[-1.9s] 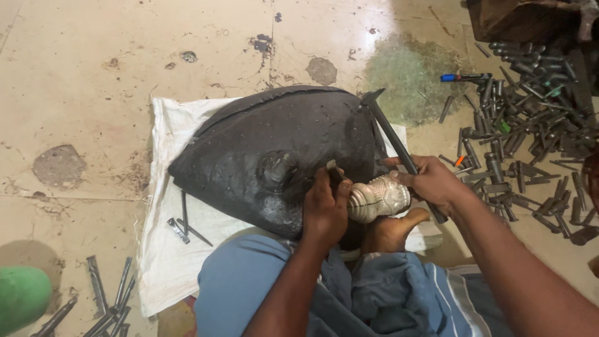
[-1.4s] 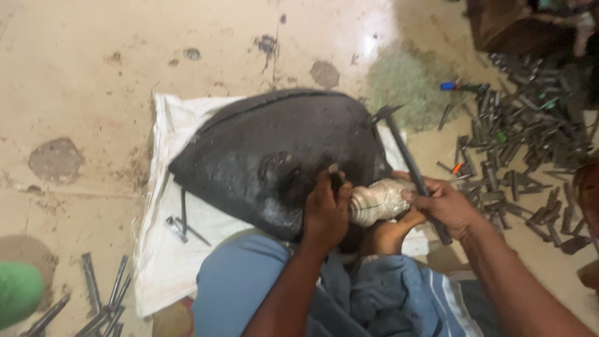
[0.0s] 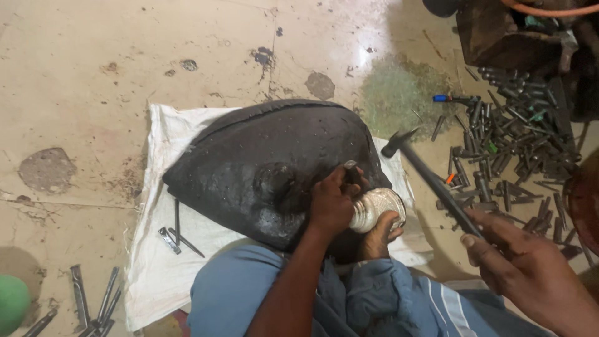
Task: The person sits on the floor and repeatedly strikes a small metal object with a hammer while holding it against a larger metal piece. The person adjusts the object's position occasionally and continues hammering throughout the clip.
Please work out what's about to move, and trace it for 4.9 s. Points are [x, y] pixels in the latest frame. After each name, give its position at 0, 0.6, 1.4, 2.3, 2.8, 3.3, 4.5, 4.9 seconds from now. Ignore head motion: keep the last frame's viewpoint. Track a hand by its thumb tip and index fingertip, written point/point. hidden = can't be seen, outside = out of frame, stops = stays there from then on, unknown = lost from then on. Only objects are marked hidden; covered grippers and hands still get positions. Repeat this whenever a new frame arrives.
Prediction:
dark-handled hammer: [435, 185] [434, 181] [598, 222] [537, 259] [425, 241] [442, 294] [455, 198] [417, 210]
small steel punch: [353, 172] [364, 181] [370, 192] [372, 202] [372, 211] [369, 220] [346, 184] [360, 193]
left hand: [356, 186]/[357, 173] [360, 192]/[364, 179] [364, 198]/[371, 184] [371, 208]/[375, 194] [375, 208]/[379, 202] [371, 203]/[382, 194] [348, 191]/[356, 182] [357, 197]/[363, 187]
right hand: [468, 241]/[469, 215] [488, 254]/[483, 211] [492, 304]/[492, 280] [503, 303]/[514, 281] [470, 300]/[474, 280] [463, 326]/[467, 303] [479, 273]/[495, 233] [460, 294]/[458, 243]

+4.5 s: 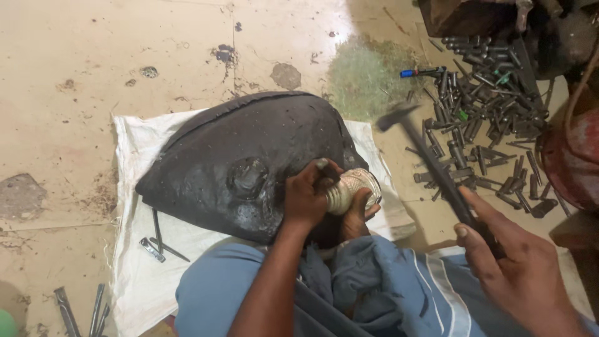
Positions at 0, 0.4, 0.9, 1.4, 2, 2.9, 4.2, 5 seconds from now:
dark-handled hammer: [435, 168] [399, 186] [504, 216] [443, 215] [375, 149] [391, 145] [402, 199] [529, 228]
small steel punch: [326, 169] [341, 177] [346, 187] [322, 180] [318, 174] [318, 156] [344, 175] [350, 184]
left hand: [329, 177]/[335, 167] [339, 181]/[344, 170] [348, 186]/[348, 177] [326, 160]/[326, 154] [319, 180]/[321, 168] [330, 170]/[326, 157] [349, 186]/[347, 174] [352, 191]/[355, 176]
right hand: [467, 241]/[478, 199] [451, 264]/[443, 213] [451, 294]/[441, 252] [449, 231]/[451, 204] [365, 180]/[360, 170] [406, 182]/[402, 172] [449, 265]/[443, 220] [466, 293]/[470, 263]

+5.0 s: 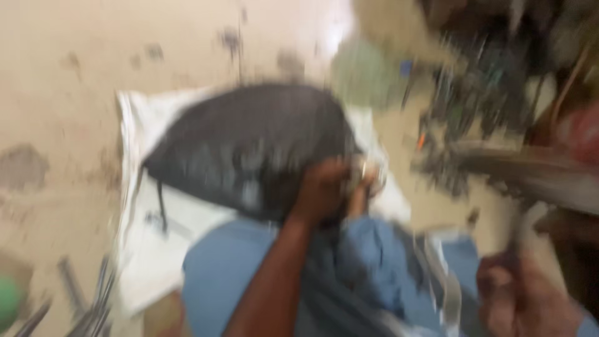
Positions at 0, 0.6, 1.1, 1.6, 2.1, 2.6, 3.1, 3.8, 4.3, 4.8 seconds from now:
dark-handled hammer: [519, 215] [488, 224] [407, 219] [389, 240] [450, 183] [398, 191] [500, 225] [390, 161] [369, 143] [396, 116]
small steel punch: [353, 168] [350, 178] [351, 185] [346, 206] [328, 152] [346, 169] [350, 177] [310, 164] [309, 160] [310, 144]
embossed silver ornament: [366, 175] [366, 175] [366, 175] [366, 175] [366, 175] [366, 175] [366, 175] [348, 177] [349, 182] [353, 179]
left hand: [354, 176]/[358, 161] [354, 177]/[358, 169] [351, 175]/[355, 170] [347, 182]/[356, 172] [331, 155]/[336, 147] [344, 176]/[347, 164] [345, 183]/[346, 176] [317, 173]/[314, 162] [314, 171]/[312, 159] [321, 156]/[316, 142]
right hand: [458, 277]/[463, 249] [445, 270]/[451, 245] [439, 268]/[439, 244] [424, 283]/[421, 251] [459, 243]/[468, 212] [440, 252]/[437, 220] [439, 285]/[438, 253] [383, 178]/[382, 178] [356, 166]/[365, 164] [394, 152]/[397, 143]

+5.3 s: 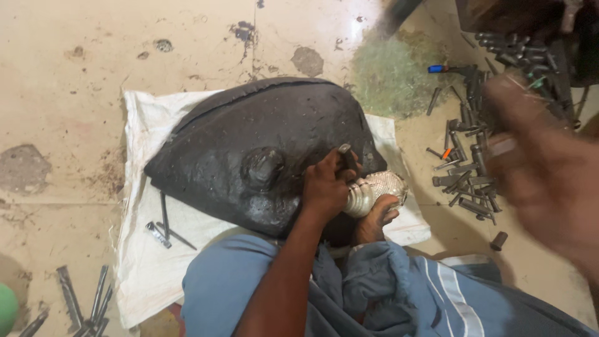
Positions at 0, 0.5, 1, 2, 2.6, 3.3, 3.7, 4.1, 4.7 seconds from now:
dark-handled hammer: [402, 11] [422, 148] [477, 164] outside [559, 204] [548, 296] [430, 237] [439, 264] [432, 164]
small steel punch: [348, 156] [351, 162] [356, 165] [366, 174] [371, 180] [366, 201] [373, 202] [374, 202] [334, 175]
left hand: [351, 173]/[352, 159] [354, 173]/[355, 163] [347, 180]/[349, 153] [357, 184]/[365, 168] [372, 190]/[371, 178] [371, 196]/[375, 187] [376, 187]/[375, 184] [382, 161]/[390, 154] [335, 179]/[337, 163]
right hand: [494, 167]/[486, 109] [468, 188]/[448, 142] [480, 223]/[472, 183] [535, 269]/[528, 255] [505, 296]/[517, 259] [473, 317]/[476, 286] [464, 291]/[467, 263] [465, 287]/[471, 262] [416, 194]/[415, 192]

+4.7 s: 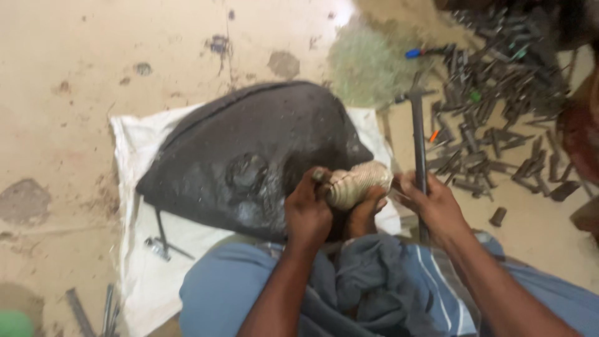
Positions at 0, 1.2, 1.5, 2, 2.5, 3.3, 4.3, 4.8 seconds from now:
dark-handled hammer: [419, 154] [406, 102] [394, 142] [423, 156] [450, 196] [471, 218] [415, 236] [415, 246]
small steel punch: [321, 178] [326, 160] [333, 165] [337, 173] [345, 178] [350, 191] [358, 210] [358, 214]
left hand: [323, 182]/[323, 166] [334, 173]/[333, 160] [337, 178]/[339, 167] [340, 179]/[342, 170] [345, 184]/[346, 166] [351, 189]/[356, 178] [357, 175]/[375, 158] [344, 207]/[366, 186]
right hand: [407, 187]/[406, 184] [443, 161]/[443, 124] [454, 201]/[435, 147] [486, 243]/[475, 193] [482, 283]/[462, 232] [486, 263]/[491, 240] [466, 266]/[470, 254] [458, 282]/[455, 255]

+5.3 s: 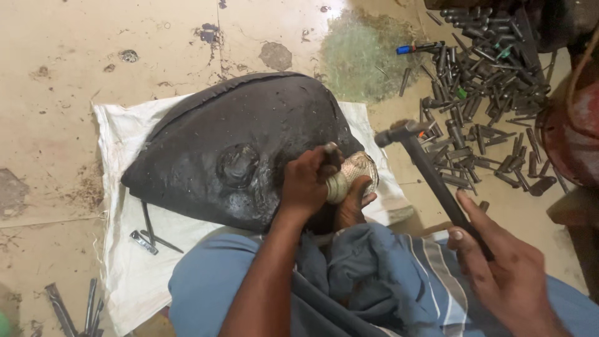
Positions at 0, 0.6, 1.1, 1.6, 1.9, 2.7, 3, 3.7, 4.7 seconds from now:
dark-handled hammer: [438, 185] [446, 196] [472, 191] [398, 227] [414, 218] [397, 190] [390, 188] [410, 198] [528, 238]
small steel punch: [333, 154] [344, 170] [349, 174] [342, 190] [348, 191] [337, 171] [337, 176] [343, 183] [287, 182]
left hand: [331, 162]/[336, 150] [342, 177]/[344, 168] [350, 181]/[351, 170] [342, 188]/[348, 183] [337, 178]/[344, 178] [334, 179]/[336, 169] [331, 181]/[337, 169] [337, 186]/[340, 180] [288, 189]/[293, 176]
right hand: [463, 239]/[474, 202] [484, 239]/[490, 226] [470, 258]/[479, 234] [443, 276]/[447, 273] [442, 261]/[442, 238] [439, 250]/[437, 213] [436, 249]/[427, 210] [441, 252]/[447, 224] [507, 268]/[512, 244]

